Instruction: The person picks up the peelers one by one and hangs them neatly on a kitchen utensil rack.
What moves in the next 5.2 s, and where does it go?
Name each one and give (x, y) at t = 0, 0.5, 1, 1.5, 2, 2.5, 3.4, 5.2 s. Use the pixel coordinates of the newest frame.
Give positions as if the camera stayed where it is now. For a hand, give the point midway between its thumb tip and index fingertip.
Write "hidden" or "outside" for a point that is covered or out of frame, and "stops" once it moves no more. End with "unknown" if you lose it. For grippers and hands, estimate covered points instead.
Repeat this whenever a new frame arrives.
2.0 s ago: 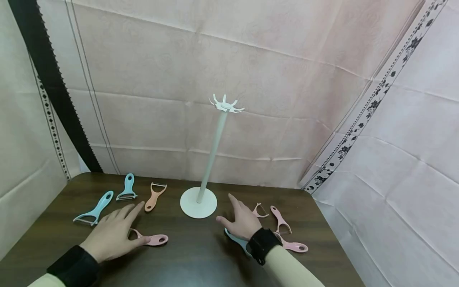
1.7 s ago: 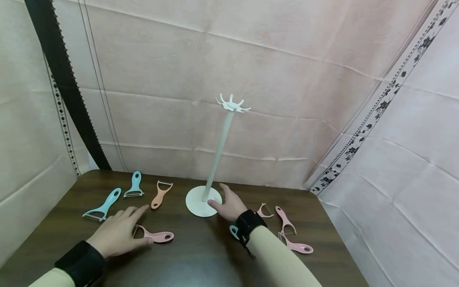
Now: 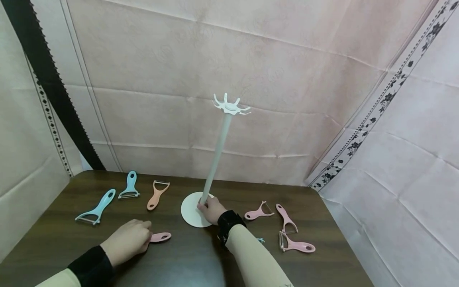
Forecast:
white utensil rack: (217, 159) (216, 158) (216, 158) (207, 156) stops
pink peeler: (156, 238) (156, 228) (167, 163) (182, 132) (197, 107) (206, 101) (211, 113) (224, 120)
left hand: (146, 243) (146, 233) (164, 169) (179, 137) (196, 117) (203, 110) (205, 119) (156, 197)

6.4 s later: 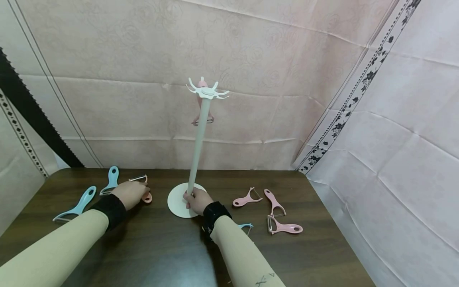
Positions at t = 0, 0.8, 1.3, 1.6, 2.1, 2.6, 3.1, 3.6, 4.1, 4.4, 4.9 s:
orange peeler: (145, 192) (148, 194) (149, 192) (149, 187) (148, 171) (161, 158) (170, 124) (177, 104) (176, 87) stops
left hand: (142, 194) (144, 193) (145, 192) (147, 187) (148, 173) (160, 161) (170, 131) (176, 110) (176, 94) stops

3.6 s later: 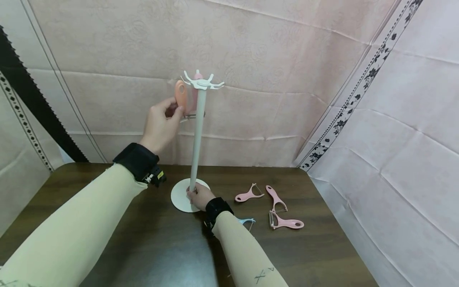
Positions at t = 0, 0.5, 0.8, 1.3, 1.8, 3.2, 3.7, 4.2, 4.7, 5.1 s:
orange peeler: (181, 100) (180, 83) (182, 85) (182, 86) (183, 87) (186, 99) stops
blue peeler: (120, 172) (120, 172) (120, 172) (120, 172) (120, 172) (120, 172) (120, 168) (124, 170) (134, 173) (141, 180)
left hand: (181, 105) (182, 90) (183, 90) (183, 93) (183, 93) (127, 158) (121, 182) (121, 188) (123, 185) (130, 187)

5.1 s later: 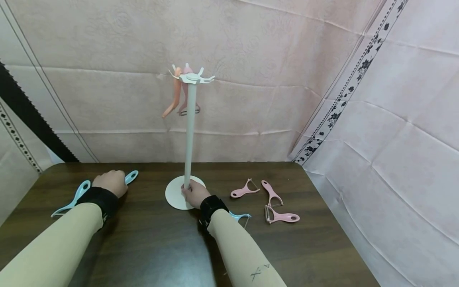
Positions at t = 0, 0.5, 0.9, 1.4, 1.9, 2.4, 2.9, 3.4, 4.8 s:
blue peeler: (128, 179) (131, 185) (134, 172) (143, 138) (151, 123) (162, 110) (167, 92) (174, 97) (178, 101)
left hand: (122, 187) (125, 192) (131, 178) (142, 140) (149, 123) (159, 106) (163, 85) (170, 91) (91, 163)

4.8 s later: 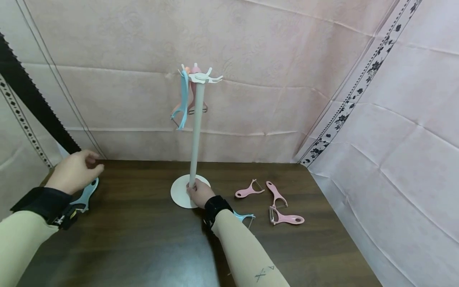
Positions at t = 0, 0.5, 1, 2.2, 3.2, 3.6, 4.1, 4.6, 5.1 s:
blue peeler: (85, 196) (86, 193) hidden (97, 194) (136, 166) (145, 153) (155, 121) (174, 106) (184, 97)
left hand: (99, 161) (84, 201) unknown

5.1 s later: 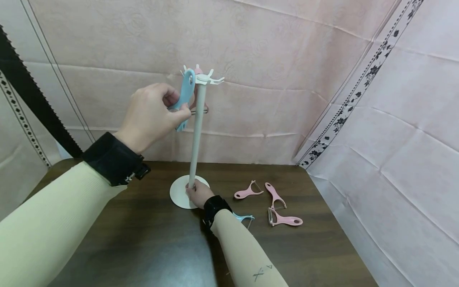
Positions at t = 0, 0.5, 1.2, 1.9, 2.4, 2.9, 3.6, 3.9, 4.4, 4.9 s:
blue peeler: (185, 97) (191, 105) stops
blue peeler: (241, 218) (241, 218) (241, 218) (241, 218) (232, 217) (230, 217) (230, 215) (234, 207) (246, 139) (233, 89)
left hand: (180, 104) (183, 113) (159, 150) (173, 192) (182, 197) (182, 199) (192, 184) (192, 182) (189, 187) (189, 188)
right hand: (185, 189) (185, 189) (185, 189) (207, 195) (232, 220) (238, 223) (240, 221) (243, 209) (246, 145) (233, 95)

